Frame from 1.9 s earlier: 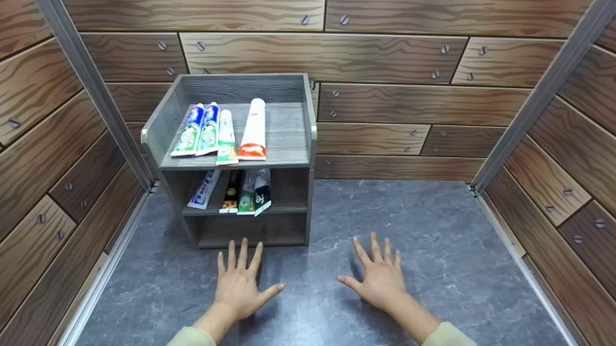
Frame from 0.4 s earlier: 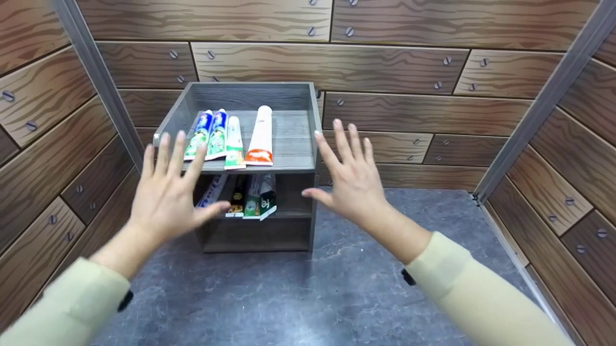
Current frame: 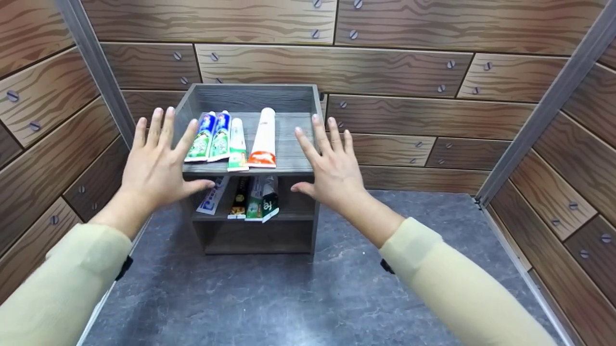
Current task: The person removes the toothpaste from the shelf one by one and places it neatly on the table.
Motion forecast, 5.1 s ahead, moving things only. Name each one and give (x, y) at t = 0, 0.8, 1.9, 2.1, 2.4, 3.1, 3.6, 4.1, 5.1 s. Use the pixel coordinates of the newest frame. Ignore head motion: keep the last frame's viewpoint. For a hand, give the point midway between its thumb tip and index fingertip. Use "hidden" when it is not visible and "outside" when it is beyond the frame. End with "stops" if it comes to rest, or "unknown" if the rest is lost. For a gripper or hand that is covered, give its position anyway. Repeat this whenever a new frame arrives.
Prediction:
gray wooden shelf unit: (246, 172) (249, 172) (307, 172) (315, 172) (322, 172) stops
left hand: (217, 158) (205, 157) (270, 159) (278, 159) (285, 159) stops
right hand: (304, 165) (320, 160) (384, 164) (391, 165) (399, 166) (400, 165) (402, 165) (401, 166) (367, 151)

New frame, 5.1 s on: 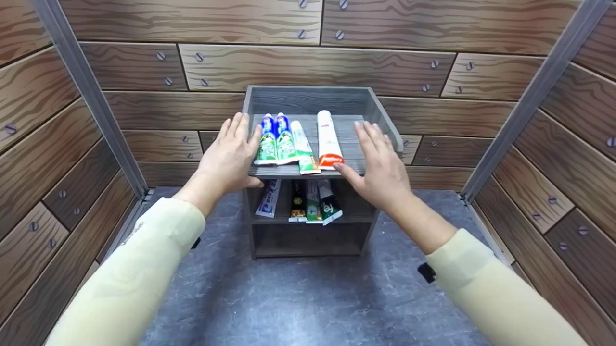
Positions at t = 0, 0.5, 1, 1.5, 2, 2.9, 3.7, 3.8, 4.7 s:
white and red toothpaste tube: (328, 141) (328, 141) (328, 141) (327, 139) (324, 137) (329, 137) (351, 121) (362, 111) (416, 149)
right hand: (354, 150) (340, 145) (336, 147) (331, 148) (334, 151) (342, 152) (366, 141) (377, 133) (427, 166)

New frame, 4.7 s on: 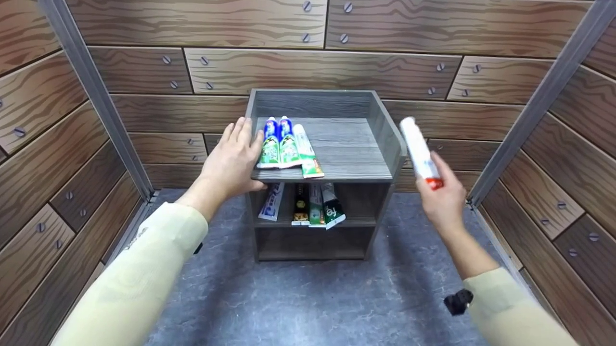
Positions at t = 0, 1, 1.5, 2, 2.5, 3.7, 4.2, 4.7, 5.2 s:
white and red toothpaste tube: (421, 154) (389, 238) (384, 248) (385, 251) (385, 251) (382, 260) stops
right hand: (432, 171) (398, 242) (393, 253) (393, 261) (392, 261) (381, 239) (362, 194) (327, 162) (311, 161)

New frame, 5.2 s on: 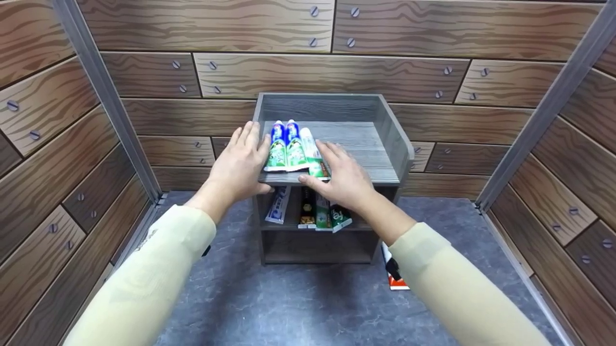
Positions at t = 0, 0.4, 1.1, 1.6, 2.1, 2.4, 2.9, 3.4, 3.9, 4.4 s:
slim white and green toothpaste tube: (312, 153) (312, 153) (313, 152) (315, 152) (320, 151) (323, 152) (323, 152) (331, 152) (357, 142) (400, 131)
right hand: (318, 164) (316, 165) (319, 165) (326, 163) (334, 164) (336, 162) (337, 162) (352, 162) (382, 161) (425, 154)

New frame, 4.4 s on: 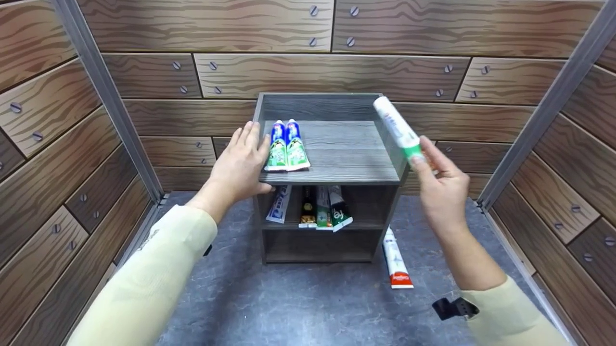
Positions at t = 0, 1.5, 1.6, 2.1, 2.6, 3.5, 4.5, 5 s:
slim white and green toothpaste tube: (399, 130) (423, 209) (423, 215) (419, 239) (409, 247) (405, 251) stops
right hand: (425, 153) (442, 224) (441, 228) (437, 248) (426, 255) (417, 261) (424, 256) (416, 248)

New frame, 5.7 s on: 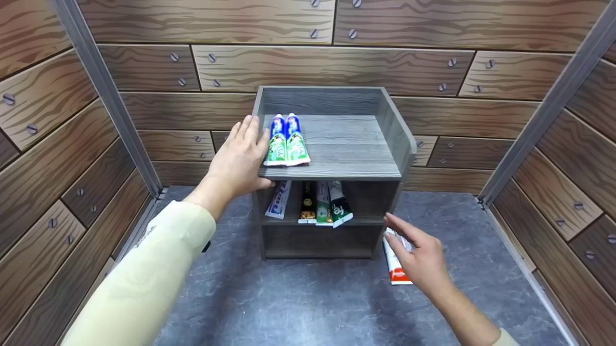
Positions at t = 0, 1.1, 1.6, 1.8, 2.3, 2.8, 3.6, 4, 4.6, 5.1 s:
right hand: (392, 228) (337, 153) (320, 148) (315, 146) (313, 141) (309, 142) (302, 149) stops

